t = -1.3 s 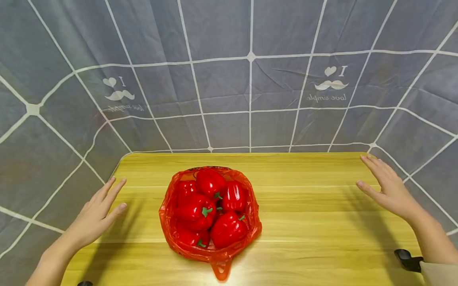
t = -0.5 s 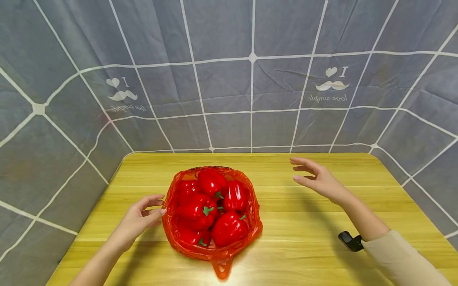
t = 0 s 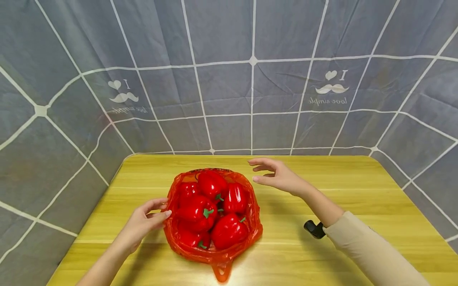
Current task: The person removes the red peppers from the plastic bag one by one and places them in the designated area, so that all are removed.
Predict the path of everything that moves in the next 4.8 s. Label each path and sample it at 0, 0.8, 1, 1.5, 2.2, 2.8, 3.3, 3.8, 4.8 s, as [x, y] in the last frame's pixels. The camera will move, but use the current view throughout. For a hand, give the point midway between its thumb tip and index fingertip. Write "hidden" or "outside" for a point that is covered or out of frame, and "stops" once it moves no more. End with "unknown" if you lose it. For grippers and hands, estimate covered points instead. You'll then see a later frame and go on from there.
red bell pepper: [213, 184] [213, 184] [212, 183] [213, 183] [213, 183] [216, 183] [228, 178] [241, 174] [263, 173]
right hand: [249, 172] [215, 181] [212, 182] [207, 185] [209, 185] [216, 181] [225, 176] [238, 172] [261, 170]

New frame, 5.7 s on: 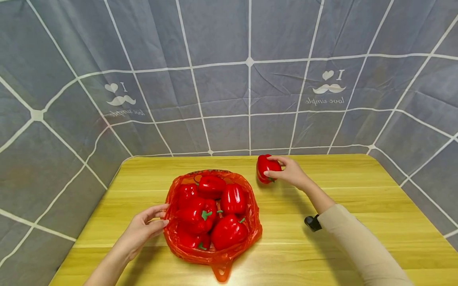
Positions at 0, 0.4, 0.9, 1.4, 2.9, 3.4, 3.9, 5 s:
red bell pepper: [268, 169] [267, 167] [266, 165] [266, 162] stops
right hand: [264, 166] [263, 163] [262, 162] [262, 158] [265, 152] [261, 157] [251, 174] [207, 201]

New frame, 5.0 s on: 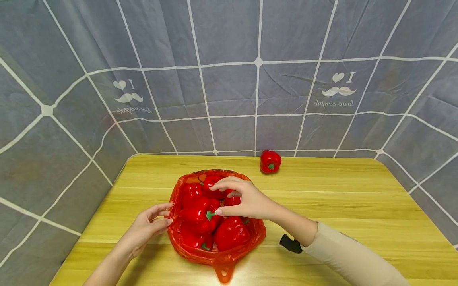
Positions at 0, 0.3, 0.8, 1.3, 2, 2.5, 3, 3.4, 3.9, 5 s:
red bell pepper: [201, 214] [201, 214] [201, 214] [200, 215] [200, 216] [202, 212] [209, 206] [214, 203] [227, 199] [256, 189]
right hand: [211, 201] [202, 206] [197, 210] [192, 216] [193, 217] [198, 211] [205, 205] [210, 202] [224, 198] [256, 187]

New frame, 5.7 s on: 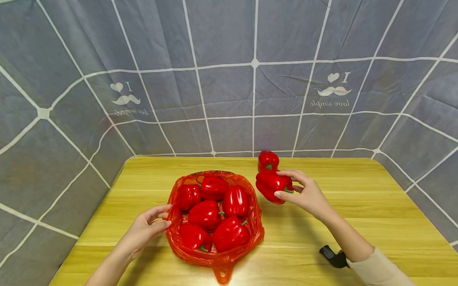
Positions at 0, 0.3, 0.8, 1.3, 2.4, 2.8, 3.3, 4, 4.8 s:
red bell pepper: [274, 187] [280, 186] [289, 185] [293, 182] [294, 171] [291, 167] [289, 165] stops
right hand: [275, 184] [280, 183] [289, 181] [293, 178] [293, 166] [289, 163] [287, 161] [287, 158] [293, 154]

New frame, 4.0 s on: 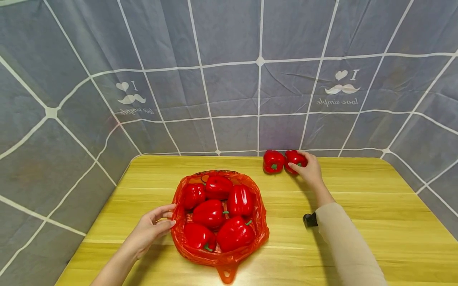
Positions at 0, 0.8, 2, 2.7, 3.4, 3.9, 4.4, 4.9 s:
right hand: [293, 158] [299, 154] [259, 209] [240, 229] [236, 234] [236, 235] [237, 233] [239, 230]

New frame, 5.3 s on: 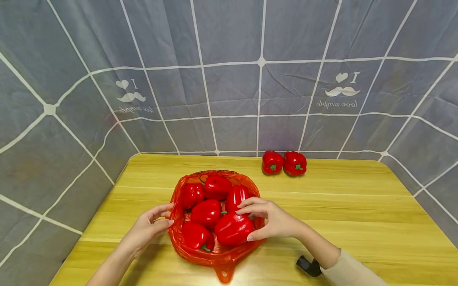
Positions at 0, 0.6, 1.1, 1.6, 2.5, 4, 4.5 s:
red bell pepper: [234, 229] [243, 215] [255, 200] [269, 192] [293, 184] [322, 180] [325, 181]
right hand: [239, 226] [250, 213] [263, 200] [276, 193] [301, 184] [329, 179] [331, 179]

